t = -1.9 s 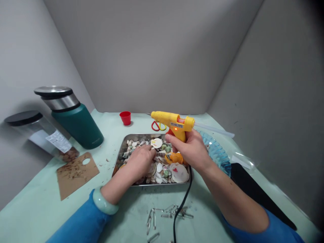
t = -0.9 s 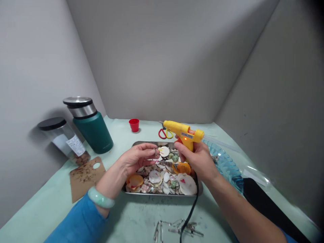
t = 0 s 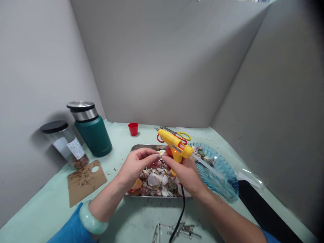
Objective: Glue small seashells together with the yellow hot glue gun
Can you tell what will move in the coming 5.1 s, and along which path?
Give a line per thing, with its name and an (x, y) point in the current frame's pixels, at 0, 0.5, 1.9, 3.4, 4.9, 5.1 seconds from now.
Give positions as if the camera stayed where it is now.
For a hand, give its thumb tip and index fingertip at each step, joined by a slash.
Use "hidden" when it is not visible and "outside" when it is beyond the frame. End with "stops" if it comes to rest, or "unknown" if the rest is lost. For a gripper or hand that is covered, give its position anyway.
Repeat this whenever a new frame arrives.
yellow hot glue gun: (177, 146) (180, 158) (174, 166) stops
small metal hair clip: (161, 159) (154, 157) (149, 157) stops
left hand: (159, 156)/(160, 154) (152, 158)/(150, 157) (149, 156)/(146, 155) stops
right hand: (164, 155)/(164, 151) (169, 163)/(168, 161) (166, 171)/(163, 177) stops

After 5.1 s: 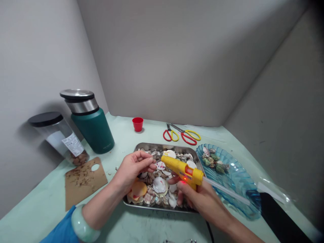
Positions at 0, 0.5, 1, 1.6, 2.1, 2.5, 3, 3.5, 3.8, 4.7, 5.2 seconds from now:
yellow hot glue gun: (186, 171) (185, 173) (185, 172) (185, 172) (184, 173) (185, 172) (174, 195) stops
small metal hair clip: (155, 160) (156, 160) (156, 160) (155, 158) (156, 159) (154, 156) (146, 148) (145, 148) (145, 149) (162, 160) (162, 159)
green spiral seashell: hidden hidden hidden hidden hidden hidden (181, 166) hidden hidden (174, 158) (172, 159)
left hand: (155, 158)/(152, 158) (155, 159)/(152, 159) (154, 158)/(151, 158) (154, 158)/(152, 158) (154, 159)/(152, 159) (153, 157)/(151, 157) (145, 152)/(144, 150) (144, 152)/(143, 150) (144, 152)/(144, 151) (160, 160)/(159, 161) (158, 164)/(161, 164)
right hand: (177, 181)/(171, 186) (177, 181)/(171, 186) (177, 182)/(171, 186) (178, 181)/(173, 185) (177, 183)/(173, 189) (178, 181)/(176, 187) (182, 209)/(176, 187) (175, 167)/(175, 166) (178, 163)/(185, 164) (179, 163)/(177, 158) (177, 165)/(176, 160)

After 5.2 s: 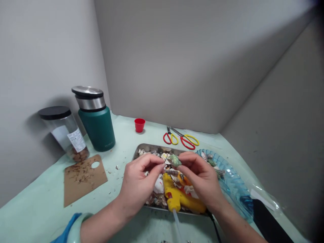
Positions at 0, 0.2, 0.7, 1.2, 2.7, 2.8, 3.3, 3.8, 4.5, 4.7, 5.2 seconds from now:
small metal hair clip: (167, 160) (167, 162) (167, 164) (167, 165) (168, 166) (168, 165) hidden hidden (169, 168) (170, 168) (170, 175)
green spiral seashell: (175, 161) (173, 162) (174, 164) (172, 165) (174, 167) (175, 167) (170, 174) (177, 171) (169, 170) (171, 170) (172, 173)
left hand: (162, 165)/(165, 165) (162, 165)/(166, 166) (163, 167)/(168, 167) (163, 167)/(169, 168) (165, 163)/(169, 163) (167, 163)/(169, 164) (167, 168)/(166, 172) (168, 165)/(170, 166) (170, 174)/(168, 169) (173, 170)/(171, 165) (171, 173)/(171, 165)
right hand: (180, 167)/(180, 162) (178, 167)/(180, 162) (179, 167)/(178, 163) (176, 169)/(177, 164) (182, 166)/(179, 167) (182, 165)/(179, 169) (176, 169)/(176, 175) (179, 168)/(177, 172) (174, 175)/(173, 169) (176, 176)/(174, 172) (179, 182)/(175, 174)

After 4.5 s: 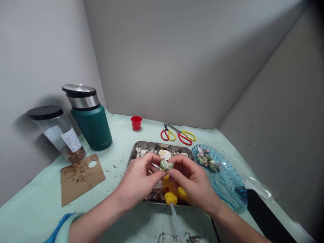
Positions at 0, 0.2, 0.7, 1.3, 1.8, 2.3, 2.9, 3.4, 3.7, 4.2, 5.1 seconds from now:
small metal hair clip: (165, 164) (166, 164) (166, 170) hidden hidden (169, 165) (170, 169) hidden hidden hidden hidden
green spiral seashell: (166, 165) (168, 165) (169, 168) (170, 173) (169, 173) (170, 164) (167, 168) (209, 152) (219, 158) (218, 160) hidden
left hand: (166, 170)/(165, 164) (169, 166)/(167, 161) (166, 169)/(167, 161) (165, 173)/(169, 163) (166, 176)/(170, 164) (169, 170)/(169, 161) (164, 171)/(166, 166) (158, 164)/(160, 161) (159, 165)/(160, 163) (159, 165)/(161, 164) (142, 144)/(140, 146)
right hand: (170, 170)/(169, 164) (172, 171)/(170, 167) (175, 176)/(171, 169) (174, 183)/(174, 169) (175, 183)/(172, 171) (174, 170)/(173, 161) (176, 167)/(174, 171) (213, 150)/(213, 153) (220, 155)/(221, 154) (218, 152)/(219, 148) (196, 164)/(194, 166)

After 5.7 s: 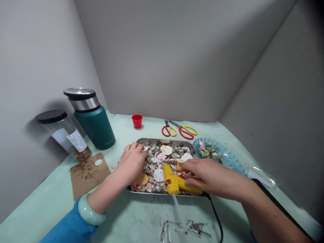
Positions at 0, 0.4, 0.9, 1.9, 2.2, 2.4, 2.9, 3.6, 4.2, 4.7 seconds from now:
yellow hot glue gun: (173, 181) (173, 181) (173, 181) (173, 181) (173, 181) (173, 181) (172, 183) (181, 158) (179, 161) (179, 162)
small metal hair clip: hidden hidden hidden (162, 149) (163, 157) (161, 155) (150, 148) stops
left hand: (145, 159)/(147, 159) (141, 152)/(142, 154) (139, 145)/(137, 150) (154, 152)/(155, 146) (165, 160)/(166, 152) (160, 154)/(157, 153) (149, 147)/(148, 153) (151, 151)/(151, 151) stops
right hand: (187, 179)/(187, 178) (184, 163)/(184, 167) (151, 143)/(151, 144) (162, 148)/(161, 151) (162, 157)/(163, 163) (168, 159)/(166, 161) (184, 196)/(178, 181) (174, 168)/(166, 164) (176, 170)/(165, 170) (175, 171)/(165, 171)

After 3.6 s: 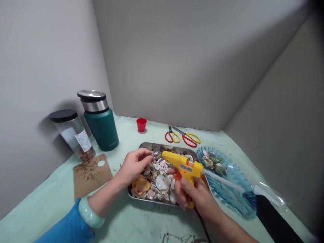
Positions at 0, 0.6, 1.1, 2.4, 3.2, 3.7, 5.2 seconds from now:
right hand: (178, 177)/(169, 172) (180, 179)/(168, 178) stops

